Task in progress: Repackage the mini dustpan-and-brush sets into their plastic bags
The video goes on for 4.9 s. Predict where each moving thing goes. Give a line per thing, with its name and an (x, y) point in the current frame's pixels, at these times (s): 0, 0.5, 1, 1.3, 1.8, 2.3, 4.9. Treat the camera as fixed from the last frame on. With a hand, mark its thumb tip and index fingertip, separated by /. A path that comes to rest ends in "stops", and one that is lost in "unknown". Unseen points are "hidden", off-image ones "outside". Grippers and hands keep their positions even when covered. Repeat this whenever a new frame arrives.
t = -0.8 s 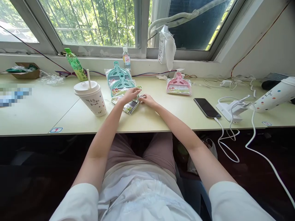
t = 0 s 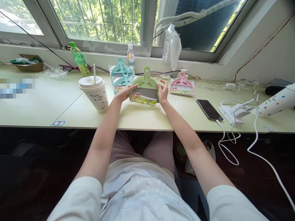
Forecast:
green mini dustpan: (145, 88) (137, 80) (136, 78) (130, 76) (138, 77) (144, 80) (143, 93)
green mini brush: (145, 90) (138, 82) (137, 80) (132, 78) (140, 81) (145, 84) (168, 86)
yellow-green printed label card: (143, 99) (138, 92) (141, 89) (152, 85) (167, 94) (167, 94) hidden
clear plastic bag: (145, 89) (137, 81) (137, 78) (131, 76) (138, 77) (144, 77) (117, 76)
left hand: (138, 85)/(138, 88) (130, 81)/(128, 80) (127, 79)/(126, 78) (122, 77)/(122, 77) (132, 79)/(132, 78) (135, 81)/(136, 80) (135, 83)/(135, 89)
right hand: (158, 81)/(159, 80) (143, 95)/(141, 90) (149, 91)/(144, 86) (160, 88)/(156, 88) (150, 83)/(149, 84) unknown

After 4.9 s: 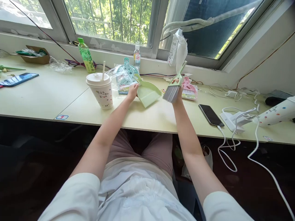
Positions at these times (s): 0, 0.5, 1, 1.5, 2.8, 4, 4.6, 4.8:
green mini dustpan: (148, 93) (149, 99) (153, 100) (154, 107) (144, 82) (152, 88) (147, 79) (151, 81)
green mini brush: (173, 88) (158, 101) (154, 101) (154, 107) (144, 85) (152, 90) (148, 81) (151, 83)
yellow-green printed label card: hidden hidden hidden hidden (157, 95) (152, 97) (150, 87) (154, 89)
left hand: (141, 84)/(139, 89) (146, 87)/(146, 92) (151, 93)/(151, 90) (155, 97)/(152, 99) (137, 77)/(138, 82) (151, 91)/(149, 90) (146, 88)/(143, 83) (149, 91)/(146, 83)
right hand: (165, 81)/(164, 84) (157, 91)/(159, 92) (157, 86)/(157, 86) (151, 96)/(155, 96) (160, 99)/(160, 92) (157, 92)/(155, 93) (159, 86)/(160, 85) (154, 89)/(155, 89)

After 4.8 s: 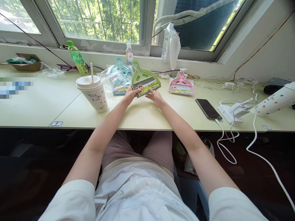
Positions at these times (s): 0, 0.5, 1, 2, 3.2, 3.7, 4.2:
green mini dustpan: (144, 80) (146, 82) (147, 85) (144, 87) (144, 90) (143, 87) (145, 86)
green mini brush: (145, 82) (147, 84) (148, 87) (145, 89) (145, 91) (145, 88) (146, 87)
clear plastic bag: (116, 76) (116, 76) (116, 75) (120, 76) (121, 76) (124, 74) (137, 72)
left hand: (143, 89)/(139, 82) (146, 92)/(143, 87) (130, 88)/(130, 80) (128, 88)/(128, 87) (125, 84)/(126, 77) (130, 82)/(134, 78) (137, 84)/(139, 76)

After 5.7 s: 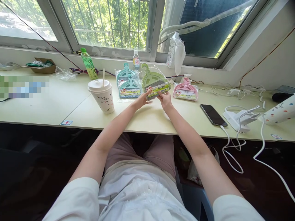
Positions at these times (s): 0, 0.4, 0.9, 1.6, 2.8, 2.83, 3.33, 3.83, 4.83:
green mini dustpan: (153, 82) (151, 86) (152, 86) (151, 86) (152, 87) (152, 87) (144, 83) (147, 87) (150, 91)
green mini brush: (154, 84) (152, 87) (153, 89) (152, 88) (153, 89) (153, 89) (145, 84) (148, 89) (150, 93)
yellow-green printed label card: (158, 90) (155, 93) (154, 95) (154, 93) (155, 93) (155, 93) (147, 89) (150, 92) (151, 99)
clear plastic bag: (154, 80) (151, 84) (153, 86) (152, 85) (153, 88) (153, 88) (145, 86) (149, 88) (150, 93)
left hand: (150, 90)/(153, 91) (150, 93)/(147, 88) (150, 97)/(149, 89) (148, 94)/(147, 87) (148, 94)/(146, 92) (147, 95)/(146, 93) (139, 88)/(139, 86) (142, 92)/(143, 90) (144, 97)/(147, 96)
right hand: (157, 90)/(161, 89) (154, 93)/(159, 91) (163, 89)/(164, 90) (154, 93)/(159, 90) (156, 93)/(159, 91) (155, 94)/(159, 91) (161, 89)/(159, 90) (160, 88)/(161, 88) (159, 96)/(160, 90)

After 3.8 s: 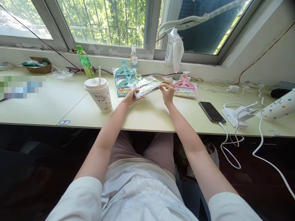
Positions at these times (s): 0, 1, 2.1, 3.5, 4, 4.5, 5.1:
green mini dustpan: (145, 85) (148, 89) (150, 88) (181, 91) stops
green mini brush: (146, 87) (149, 91) (150, 90) (180, 93) stops
yellow-green printed label card: (147, 90) (149, 97) (149, 95) (180, 96) stops
clear plastic bag: (147, 86) (149, 91) (150, 90) (180, 92) stops
teal mini dustpan: (125, 86) (125, 86) (125, 86) (128, 88) (137, 93) (144, 84) (142, 85)
teal mini brush: (125, 88) (125, 88) (125, 88) (128, 90) (137, 95) (144, 87) (143, 88)
yellow-green printed label card: (124, 91) (124, 91) (124, 91) (123, 93) (141, 98) (143, 91) (142, 98)
clear plastic bag: (125, 87) (125, 87) (125, 87) (128, 89) (137, 93) (144, 85) (143, 86)
left hand: (140, 91)/(141, 88) (143, 95)/(145, 94) (141, 93)/(137, 86) (140, 94)/(141, 96) (150, 96)/(150, 98) (137, 85)/(136, 86) (135, 84)/(135, 84)
right hand: (159, 86)/(159, 86) (157, 94)/(158, 88) (158, 96)/(162, 91) (186, 90)/(190, 83) (149, 94)/(150, 96) (153, 92)/(154, 90) (147, 94)/(148, 101)

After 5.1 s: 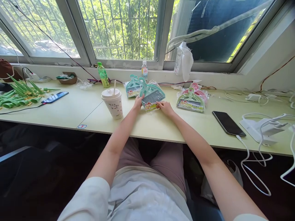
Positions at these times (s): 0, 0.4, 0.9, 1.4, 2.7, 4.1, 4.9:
teal mini dustpan: (152, 94) (152, 93) (146, 90) (154, 91) (165, 93) (155, 90) (161, 98)
teal mini brush: (153, 97) (153, 96) (148, 93) (156, 94) (166, 95) (156, 94) (162, 100)
yellow-green printed label card: (152, 106) (158, 107) (162, 108) (163, 114) stops
clear plastic bag: (152, 95) (152, 94) (147, 91) (154, 90) (138, 89) (134, 93) (134, 93)
left hand: (145, 93)/(145, 93) (144, 94)/(144, 92) (138, 91)/(137, 89) (146, 90)/(149, 90) (137, 92)/(140, 91) unknown
right hand: (156, 102)/(157, 109) (163, 101)/(167, 99) (166, 101)/(166, 101) (161, 97)/(164, 99) (171, 97)/(172, 94) (165, 98)/(168, 91) (161, 95)/(164, 96)

